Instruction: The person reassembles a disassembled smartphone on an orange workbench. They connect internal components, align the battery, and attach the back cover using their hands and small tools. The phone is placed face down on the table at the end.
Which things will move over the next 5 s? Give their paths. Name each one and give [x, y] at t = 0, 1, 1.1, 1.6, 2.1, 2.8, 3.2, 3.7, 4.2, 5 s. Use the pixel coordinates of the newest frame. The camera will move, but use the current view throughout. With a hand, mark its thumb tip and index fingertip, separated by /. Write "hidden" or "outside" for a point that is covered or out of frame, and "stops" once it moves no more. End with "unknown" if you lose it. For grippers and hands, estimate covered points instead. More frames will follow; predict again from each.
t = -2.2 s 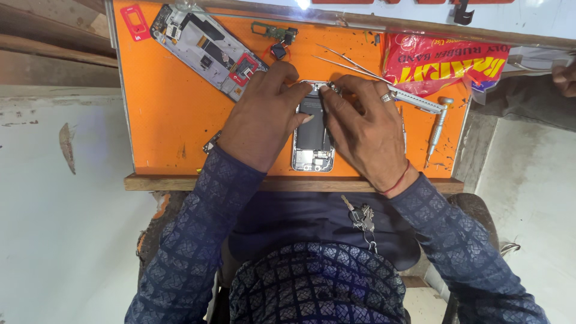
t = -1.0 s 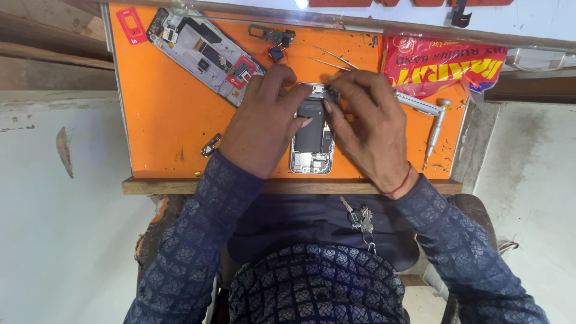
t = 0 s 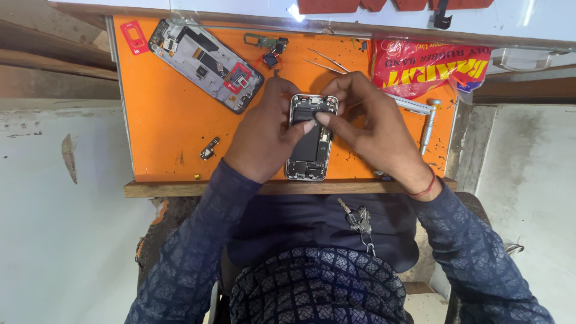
open silver phone body with black battery: [311, 138] [338, 144] [338, 145] [335, 146] [332, 149] [333, 151] [331, 153] [330, 152] [331, 152] [334, 145]
left hand: [306, 127]/[292, 98] [345, 129]/[346, 107] [344, 130]/[344, 108] [342, 131]/[345, 106] [340, 126]/[347, 92] [338, 124]/[346, 96] [336, 122]/[344, 96] [333, 121]/[340, 102] [331, 117]/[342, 95] [334, 128]/[336, 80]
right hand: [320, 122]/[330, 96] [358, 106]/[360, 91] [357, 106]/[360, 91] [361, 107]/[373, 90] [360, 110]/[366, 96] [356, 115]/[360, 101] [353, 117]/[357, 100] [350, 116]/[352, 98] [351, 121]/[350, 105] [368, 108]/[362, 95]

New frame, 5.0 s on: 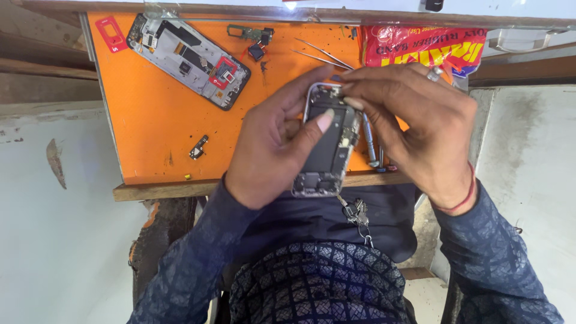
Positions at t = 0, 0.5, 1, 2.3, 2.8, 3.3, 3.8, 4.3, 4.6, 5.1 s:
open silver phone body with black battery: [326, 140] [297, 125] [292, 126] stops
left hand: [326, 122]/[326, 69] [293, 112]/[283, 77] [287, 116]/[273, 80] [288, 118]/[274, 87] [288, 120]/[277, 87] [286, 122]/[276, 91] [288, 125]/[277, 95] [286, 126]/[277, 95] [287, 125]/[278, 96] [292, 125]/[273, 95]
right hand: [360, 100]/[354, 86] [350, 96]/[351, 79] [304, 101]/[295, 79] [299, 101]/[294, 87] [310, 108]/[292, 94] [302, 103]/[292, 88] [300, 105]/[293, 90] [302, 101]/[294, 90] stops

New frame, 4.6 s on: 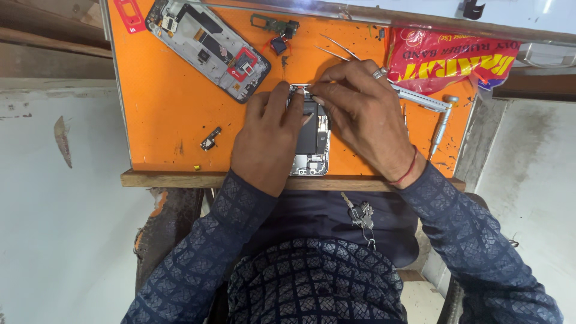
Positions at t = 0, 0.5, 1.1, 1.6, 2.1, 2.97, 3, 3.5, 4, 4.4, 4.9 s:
open silver phone body with black battery: [309, 129] [308, 127] [307, 128] [308, 128] [316, 129] [381, 101] [381, 101] [373, 96] [369, 92] [368, 96] [357, 105]
left hand: [304, 123]/[298, 93] [308, 123]/[293, 92] [308, 125]/[299, 90] [308, 119]/[289, 79] [315, 118]/[308, 81] [377, 90]/[368, 54] [377, 91]/[369, 55] [367, 83]/[357, 48] [364, 82]/[357, 41] [367, 85]/[358, 46] [373, 80]/[359, 65]
right hand: [320, 100]/[315, 89] [322, 99]/[314, 87] [331, 109]/[324, 92] [314, 102]/[317, 68] [322, 96]/[326, 73] [396, 61]/[409, 36] [397, 61]/[409, 36] [394, 64]/[412, 8] [418, 62]/[424, 22] [421, 47]/[420, 27] [400, 58]/[405, 30]

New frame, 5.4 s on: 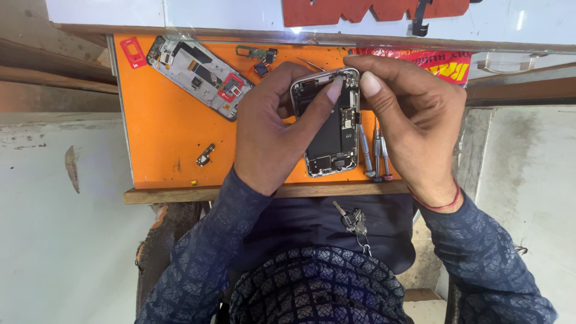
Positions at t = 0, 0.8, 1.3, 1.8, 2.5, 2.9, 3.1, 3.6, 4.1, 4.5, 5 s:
open silver phone body with black battery: [328, 122] [327, 119] [325, 120] [326, 125] [324, 126] [314, 126] [296, 130] [291, 129] stops
metal tweezers: [316, 67] [316, 67] [316, 67] [316, 67] [316, 67] [316, 67] [316, 67] [333, 77] [345, 87] [341, 92] [338, 93]
left hand: [334, 91]/[324, 87] [339, 93]/[321, 92] [338, 93]/[323, 95] [340, 93]/[322, 99] [335, 92]/[320, 92] [319, 95]/[311, 89] [303, 99]/[285, 94] [292, 110]/[269, 86] [293, 110]/[286, 97] [285, 109]/[287, 99] [285, 107]/[288, 96]
right hand: [367, 80]/[357, 60] [354, 93]/[357, 66] [353, 93]/[354, 69] [358, 90]/[353, 66] [362, 90]/[355, 66] [368, 79]/[363, 49] [390, 63]/[382, 51] [338, 84]/[345, 72] [353, 94]/[350, 84] [356, 96]/[349, 90] [349, 95]/[346, 91]

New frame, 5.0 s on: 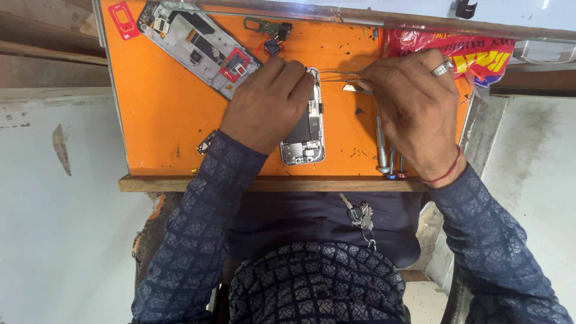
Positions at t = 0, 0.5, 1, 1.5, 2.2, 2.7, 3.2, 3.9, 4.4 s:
left hand: [299, 90]/[302, 78] [300, 91]/[305, 77] [310, 95]/[304, 77] [305, 89]/[307, 77] [294, 89]/[305, 73] [303, 86]/[305, 74] stops
right hand: [372, 81]/[370, 76] [373, 82]/[367, 75] [370, 84]/[364, 81] [368, 84]/[361, 79] [383, 80]/[368, 74] [379, 78]/[367, 75] [380, 77]/[365, 77] [385, 81]/[362, 74] [378, 82]/[360, 78]

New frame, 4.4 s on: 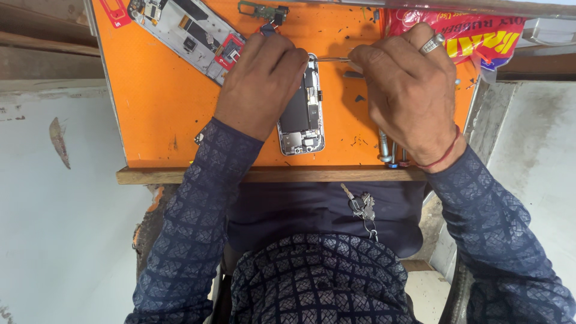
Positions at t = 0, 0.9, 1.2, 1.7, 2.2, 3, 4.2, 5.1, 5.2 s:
open silver phone body with black battery: [300, 103] [299, 103] [299, 103] [300, 101] [300, 102] [299, 103] [316, 115] [349, 121] [351, 118]
metal tweezers: [358, 59] [361, 63] [361, 63] [361, 64] [379, 55] [375, 59] stops
left hand: [301, 69]/[300, 57] [293, 68]/[301, 54] [292, 71]/[302, 51] [292, 73]/[304, 54] [293, 76]/[302, 60] [294, 78]/[301, 63] [306, 119]/[275, 74] [340, 122]/[335, 61] [342, 117]/[335, 57]
right hand: [379, 66]/[359, 63] [359, 62]/[360, 57] [362, 63]/[364, 58] [358, 61]/[358, 58] [383, 55]/[386, 47] [375, 63]/[384, 56] [321, 125]/[338, 70] [388, 80]/[382, 66] [394, 78]/[388, 63]

